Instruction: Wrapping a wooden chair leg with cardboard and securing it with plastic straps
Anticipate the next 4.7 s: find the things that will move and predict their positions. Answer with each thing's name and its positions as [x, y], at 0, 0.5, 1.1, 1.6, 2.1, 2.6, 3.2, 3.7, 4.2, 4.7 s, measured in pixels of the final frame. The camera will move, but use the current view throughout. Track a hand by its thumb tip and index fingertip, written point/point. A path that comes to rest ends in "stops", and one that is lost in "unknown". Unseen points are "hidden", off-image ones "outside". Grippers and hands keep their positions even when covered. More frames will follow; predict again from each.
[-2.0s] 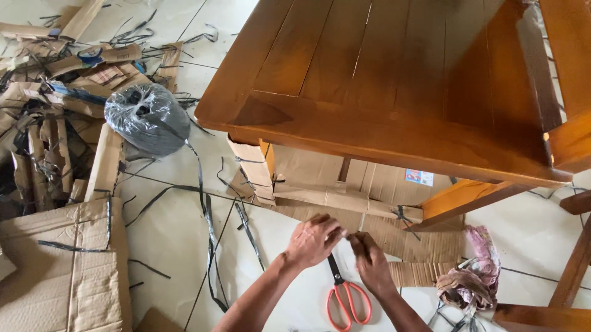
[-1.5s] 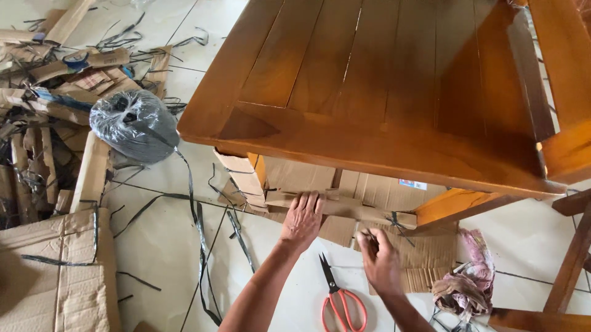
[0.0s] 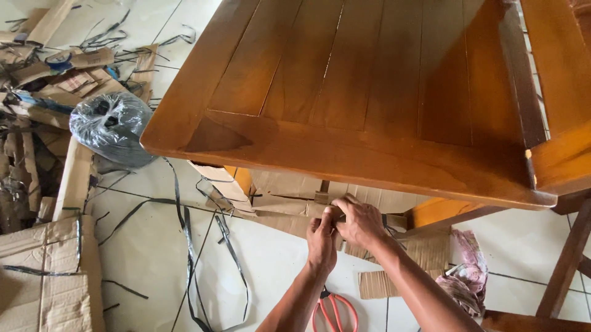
black plastic strap: [336, 219] [334, 225] [336, 231] [338, 218] [340, 209] [339, 220] [336, 231] [337, 230] [336, 240] [337, 241]
left hand: [325, 211]/[333, 218] [324, 209]/[328, 217] [325, 208]/[326, 220] [332, 222]/[310, 216] [327, 214]/[332, 204] [335, 219]/[331, 200] [337, 218]/[331, 200] [338, 219]/[332, 200] [339, 211]/[330, 202] [353, 201]/[340, 210]
right hand: [333, 219]/[335, 205] [346, 238]/[344, 218] [354, 232]/[350, 244] [344, 201]/[344, 215] [344, 205]/[345, 236] [348, 225]/[337, 231] [346, 222]/[343, 230] [341, 224]/[331, 227] [339, 223]/[338, 228] [339, 222]/[339, 228]

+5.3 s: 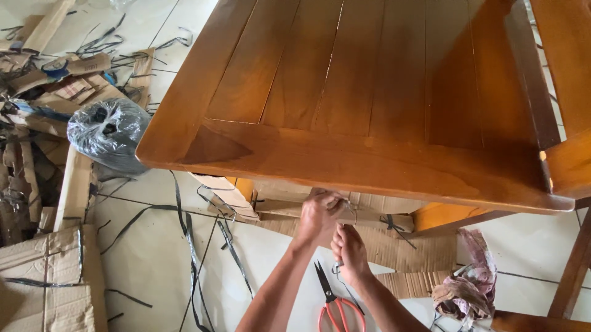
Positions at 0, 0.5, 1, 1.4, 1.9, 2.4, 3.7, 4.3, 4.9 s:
black plastic strap: [345, 214] [344, 209] [345, 206] [352, 209] [356, 205] [353, 207] [340, 223] [341, 228] [342, 229]
left hand: [345, 205]/[343, 200] [336, 198]/[334, 198] [347, 212]/[342, 217] [348, 211]/[345, 213] [345, 206]/[341, 206] [346, 207]/[343, 209] [341, 233]/[341, 226] [339, 242]/[340, 246] [340, 246]/[343, 250]
right hand: [340, 226]/[339, 236] [350, 232]/[351, 233] [346, 205]/[342, 201] [345, 212]/[344, 211] [339, 254]/[338, 243] [351, 227]/[355, 231] [334, 271]/[333, 272] [333, 287]/[329, 277] [339, 231]/[343, 232]

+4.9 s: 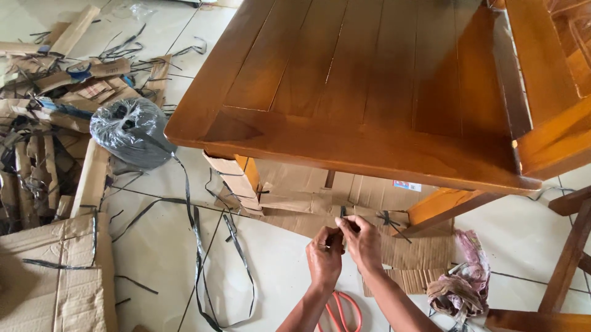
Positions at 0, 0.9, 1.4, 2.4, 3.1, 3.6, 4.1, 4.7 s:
left hand: [339, 234]/[342, 239] [337, 232]/[340, 230] [336, 226]/[339, 220] [343, 215]/[339, 213] [335, 219]/[346, 198] [336, 217]/[334, 198] [337, 216]/[336, 203] [335, 225]/[342, 209]
right hand: [338, 222]/[343, 224] [351, 220]/[342, 218] [350, 237]/[345, 222] [348, 233]/[344, 219] [352, 230]/[349, 215] [350, 220]/[359, 219] [355, 224]/[351, 215] [348, 220]/[344, 219]

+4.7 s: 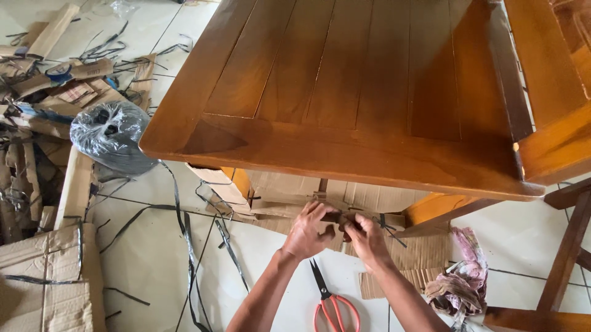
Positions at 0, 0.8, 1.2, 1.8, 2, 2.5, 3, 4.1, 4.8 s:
left hand: [330, 230]/[336, 213] [330, 207]/[330, 206] [334, 199]/[331, 199] [332, 200]/[335, 193] [330, 196]/[332, 190] [333, 195]/[329, 197] [318, 206]/[324, 200] [343, 207]/[337, 185] [332, 221]/[331, 188]
right hand: [343, 224]/[339, 223] [349, 240]/[347, 225] [346, 239]/[341, 228] [340, 244]/[337, 242] [341, 244]/[337, 243] [342, 245]/[337, 243] [346, 246]/[338, 244] [343, 237]/[343, 227] [352, 225]/[355, 208]

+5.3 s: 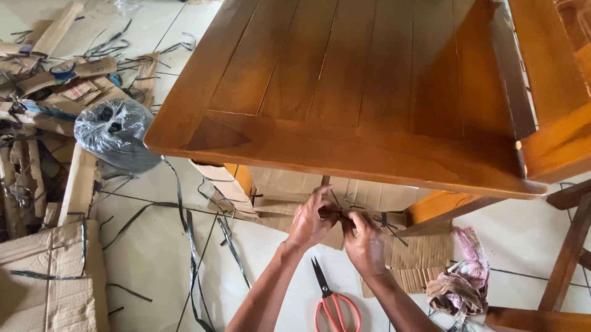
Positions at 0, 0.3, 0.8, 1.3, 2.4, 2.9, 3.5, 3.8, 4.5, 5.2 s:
black plastic strap: [340, 212] [340, 212] [339, 213] [338, 210] [340, 212] [343, 215] [343, 214] [344, 215] [354, 216] [354, 216]
left hand: [337, 216]/[331, 186] [336, 218]/[331, 187] [336, 216]/[334, 191] [334, 214]/[334, 192] [335, 216]/[335, 212] [333, 208]/[333, 207] [333, 205]/[333, 204] [334, 210]/[337, 208] [305, 220]/[301, 197] [299, 205]/[300, 202]
right hand: [346, 224]/[347, 217] [347, 225]/[348, 216] [346, 223]/[345, 217] [348, 223]/[348, 204] [347, 228]/[350, 213] [347, 236]/[344, 233] [352, 242]/[350, 242] [349, 237]/[348, 240] [328, 229]/[328, 216] [317, 215]/[313, 200]

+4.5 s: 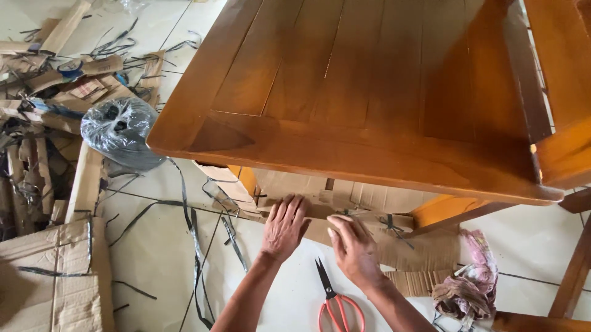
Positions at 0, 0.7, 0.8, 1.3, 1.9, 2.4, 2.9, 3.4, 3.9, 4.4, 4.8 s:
wooden chair: [368, 105] [368, 105] [368, 105] [368, 105] [368, 105] [377, 105] [388, 99] [396, 92] [401, 89] stops
folded cardboard strip: [331, 212] [333, 211] [334, 211] [332, 213] [333, 212] [335, 212] [350, 211] [363, 211] [367, 216] stops
left hand: [309, 220]/[305, 198] [303, 206]/[304, 202] [303, 207]/[304, 203] [303, 208]/[303, 203] [315, 221]/[305, 206] [318, 218]/[307, 205] [338, 220]/[326, 213] [343, 230]/[342, 205] [253, 276]/[270, 269] outside/[262, 313] outside/[244, 297]
right hand: [332, 231]/[332, 217] [321, 216]/[318, 200] [324, 215]/[317, 202] [326, 218]/[312, 194] [318, 217]/[314, 201] [355, 206]/[362, 208] [374, 200]/[381, 205] [382, 198]/[384, 195] [330, 252]/[329, 242] [271, 279]/[267, 274] [239, 248]/[238, 233]

